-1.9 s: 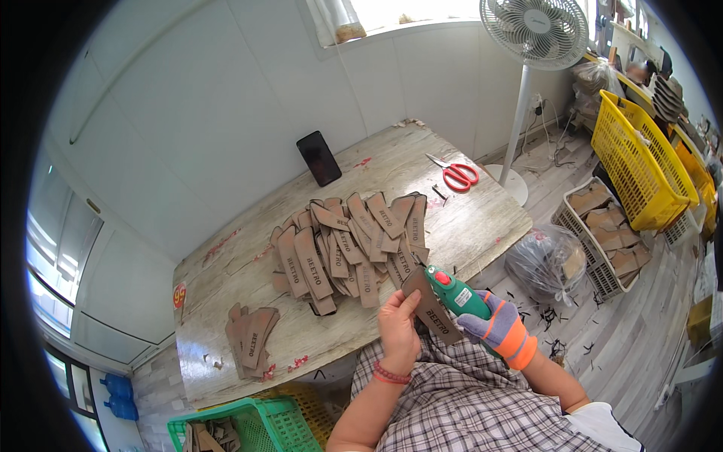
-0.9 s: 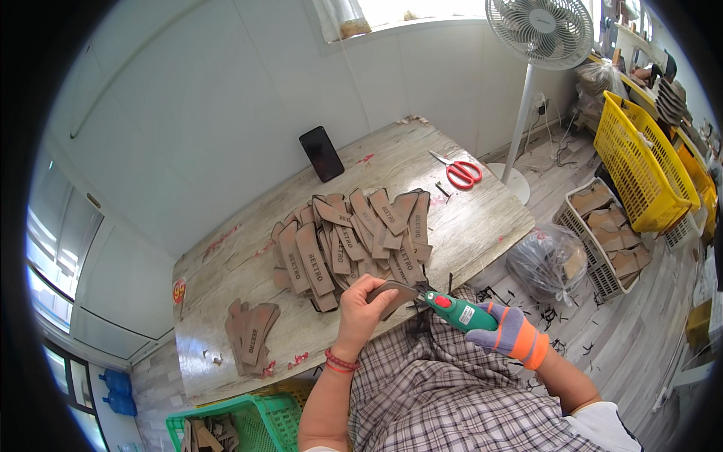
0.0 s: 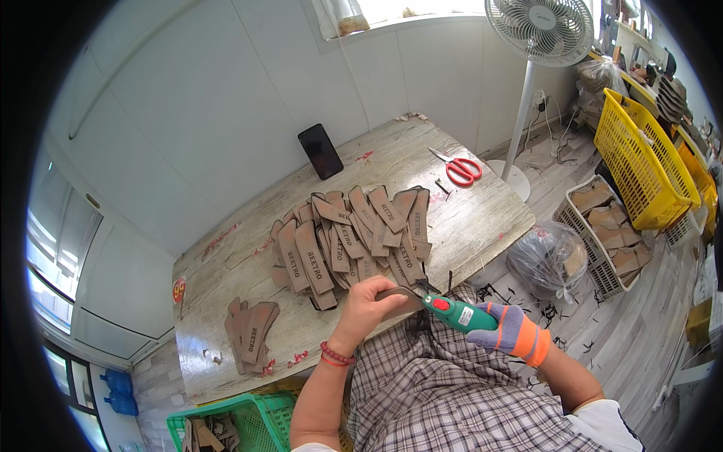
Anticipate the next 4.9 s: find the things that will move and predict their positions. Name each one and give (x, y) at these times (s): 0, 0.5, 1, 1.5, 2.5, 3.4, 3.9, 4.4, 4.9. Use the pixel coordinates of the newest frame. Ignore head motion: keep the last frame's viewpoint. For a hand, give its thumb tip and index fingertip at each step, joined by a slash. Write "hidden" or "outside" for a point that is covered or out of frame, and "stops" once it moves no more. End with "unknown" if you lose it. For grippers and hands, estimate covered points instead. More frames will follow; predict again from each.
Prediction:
green electric scissors: (460, 314) (459, 302) (456, 310) (452, 313) (444, 309) (440, 298) (455, 291) (459, 290) (460, 294)
brown BEETRO strap piece: (404, 301) (405, 281) (367, 287) (369, 275) (264, 305) (252, 307) stops
brown BEETRO strap piece: (312, 258) (312, 258) (312, 258) (312, 258) (312, 258) (365, 281) (409, 270) (423, 300) (402, 298)
left hand: (404, 298)/(400, 297) (394, 276)/(390, 274) (380, 291)/(378, 286) (394, 289)/(395, 285) (287, 300)/(288, 299) (345, 266)/(344, 262) (398, 268)/(395, 267) (411, 285)/(413, 280) (397, 280)/(399, 276)
right hand: (468, 339)/(471, 315) (464, 329)/(467, 306) (459, 334)/(464, 314) (454, 339)/(463, 311) (448, 334)/(454, 314) (444, 324)/(449, 304) (454, 319)/(461, 297) (460, 315)/(465, 293) (461, 320)/(465, 301)

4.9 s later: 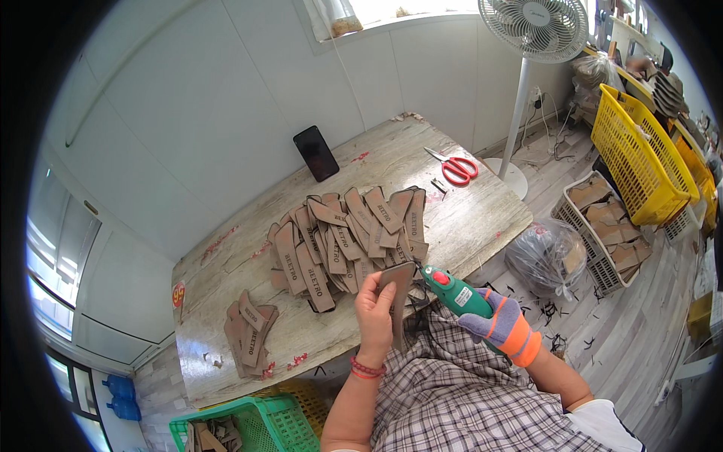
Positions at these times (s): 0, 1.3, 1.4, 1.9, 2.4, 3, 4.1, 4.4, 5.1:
green electric scissors: (458, 294) (454, 315) (453, 316) (446, 317) (449, 314) (429, 314) (460, 293) (462, 292) (465, 296)
brown BEETRO strap piece: (399, 299) (387, 297) (390, 298) (389, 306) (313, 320) (251, 328) stops
brown BEETRO strap piece: (314, 278) (314, 278) (314, 278) (314, 278) (314, 278) (335, 309) (421, 274) (429, 284) (407, 302)
brown strap piece with tan and black backing: hidden hidden hidden hidden hidden (329, 254) (381, 259) (387, 257) (387, 257)
left hand: (393, 282)/(395, 277) (382, 296)/(381, 293) (385, 298)/(383, 295) (394, 312)/(391, 308) (268, 288)/(262, 290) (322, 287)/(317, 283) (405, 266)/(399, 268) (418, 277)/(413, 278) (402, 279)/(404, 277)
right hand: (459, 320)/(463, 301) (462, 341)/(463, 316) (461, 341)/(462, 317) (454, 342)/(454, 318) (456, 338)/(457, 318) (436, 338)/(441, 319) (463, 316)/(466, 302) (464, 316)/(468, 300) (467, 322)/(470, 303)

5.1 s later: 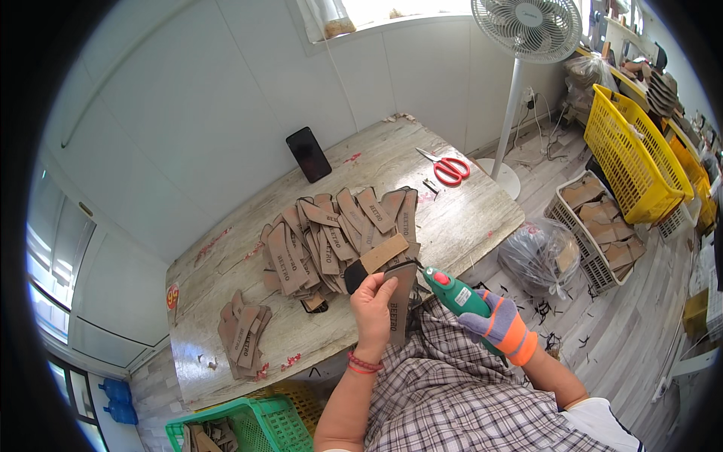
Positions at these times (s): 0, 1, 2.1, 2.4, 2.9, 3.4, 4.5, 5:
green electric scissors: (458, 295) (454, 311) (460, 301) (453, 308) (444, 312) (441, 313) (439, 311) (433, 301)
brown BEETRO strap piece: (399, 302) (392, 295) (356, 262) (374, 262) (357, 281) (356, 285) (245, 327) (245, 327)
brown BEETRO strap piece: (285, 258) (285, 258) (285, 258) (285, 258) (285, 258) (285, 258) (284, 256) (339, 280)
left hand: (394, 279)/(396, 277) (386, 290)/(382, 289) (334, 272)/(329, 270) (382, 295)/(378, 289) (390, 288)/(384, 284) (388, 289)/(383, 287) (274, 253)/(267, 255) (319, 266)/(319, 264)
right hand: (459, 320)/(462, 302) (464, 336)/(465, 314) (464, 326)/(465, 310) (458, 332)/(461, 315) (447, 339)/(454, 317) (445, 338)/(453, 316) (443, 336)/(448, 318) (436, 328)/(443, 308)

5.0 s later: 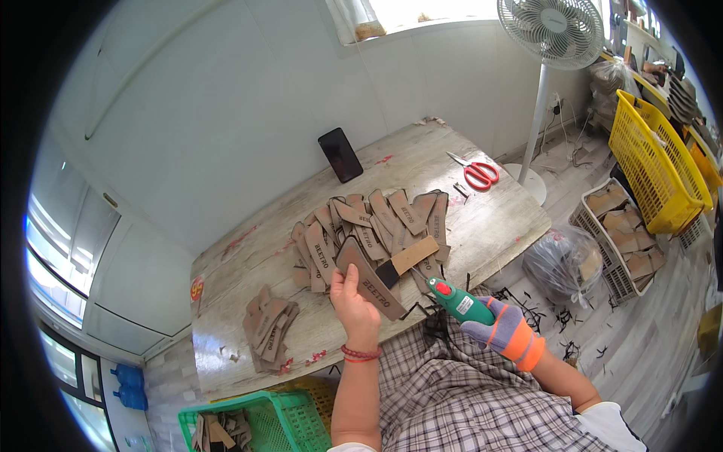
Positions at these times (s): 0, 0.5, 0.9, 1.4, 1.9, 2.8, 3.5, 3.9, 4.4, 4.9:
green electric scissors: (460, 303) (469, 299) (474, 296) (477, 299) (478, 305) (477, 320) (479, 313) (479, 314) (472, 318) (472, 313)
brown BEETRO strap piece: (369, 279) (428, 279) (443, 293) (430, 308) (419, 297) (418, 303) (376, 278) (418, 281) (395, 281) (324, 296)
left hand: (351, 265)/(351, 263) (414, 273)/(411, 274) (432, 286)/(433, 286) (424, 288)/(426, 286) (415, 287)/(417, 287) (415, 304)/(412, 303) (357, 279)/(355, 274) (424, 308)/(423, 301) (422, 297)/(417, 289) (343, 301)/(338, 296)
right hand: (462, 329)/(469, 310) (468, 324)/(476, 306) (474, 319)/(480, 301) (479, 323)/(484, 305) (481, 331)/(484, 309) (483, 345)/(485, 319) (480, 339)/(483, 314) (480, 339)/(485, 321) (474, 344)/(481, 322) (472, 339)/(477, 316)

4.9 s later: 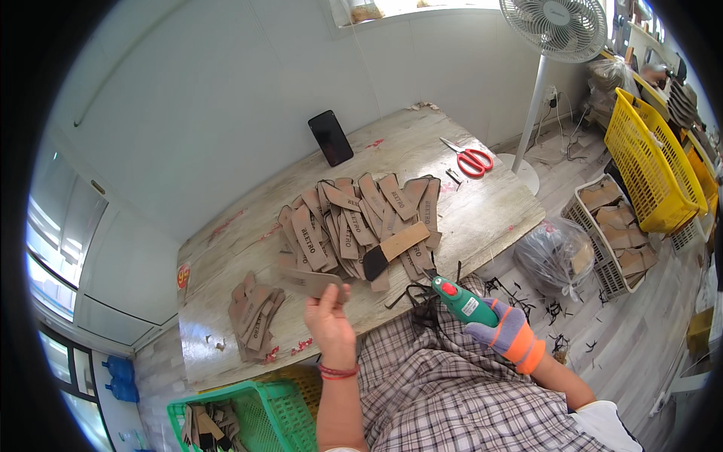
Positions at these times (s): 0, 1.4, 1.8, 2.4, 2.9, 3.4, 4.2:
green electric scissors: (464, 303) (456, 293) (465, 287) (470, 291) (471, 297) (468, 310) (469, 296)
brown BEETRO strap piece: (311, 281) (254, 298) stops
brown BEETRO strap piece: (308, 236) (411, 268) (430, 277) (419, 294) (409, 285) (402, 289) (410, 284)
left hand: (330, 287)/(326, 282) (395, 263)/(395, 260) (421, 272)/(422, 270) (414, 280)/(416, 274) (405, 276)/(407, 275) (400, 288)/(399, 286) (400, 284)/(395, 281)
right hand: (464, 329)/(470, 306) (457, 318)/(465, 298) (465, 314)/(473, 293) (472, 316)/(478, 295) (474, 324)/(477, 303) (475, 337)/(477, 313) (473, 325)/(475, 303)

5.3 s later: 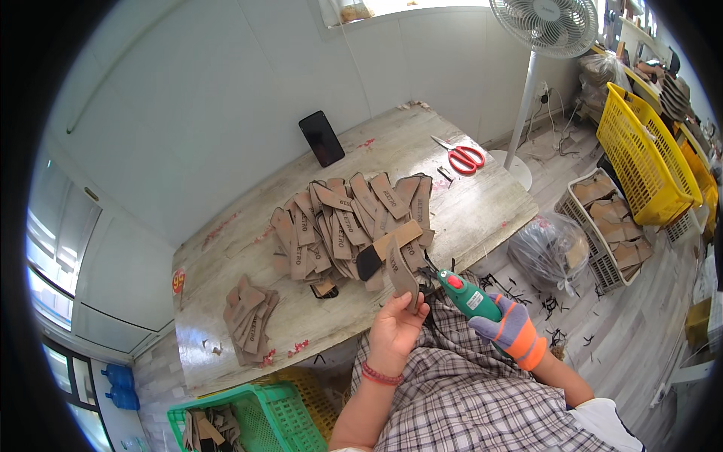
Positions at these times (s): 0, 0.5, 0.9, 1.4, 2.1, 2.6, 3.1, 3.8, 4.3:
green electric scissors: (469, 297) (455, 308) (449, 306) (462, 301) (463, 297) (442, 291) (447, 292) (460, 286) (465, 284)
brown BEETRO strap piece: (400, 272) (368, 278) (374, 283) (243, 309) stops
brown strap piece with tan and black backing: (390, 244) (390, 244) (390, 244) (390, 244) (382, 256) (388, 281) (399, 272) (421, 271) (428, 290)
left hand: (405, 298)/(405, 289) (399, 289)/(397, 285) (396, 295)/(392, 291) (342, 270)/(329, 271) (358, 273)/(355, 266) (359, 261)/(361, 261) (384, 265)/(381, 260) (412, 265)/(409, 263) (416, 273)/(417, 270)
right hand: (470, 325)/(476, 303) (456, 334)/(464, 310) (454, 334)/(460, 308) (467, 325)/(470, 308) (467, 325)/(472, 300) (445, 318)/(454, 299) (451, 318)/(456, 300) (463, 311)/(467, 293) (468, 310)/(471, 292)

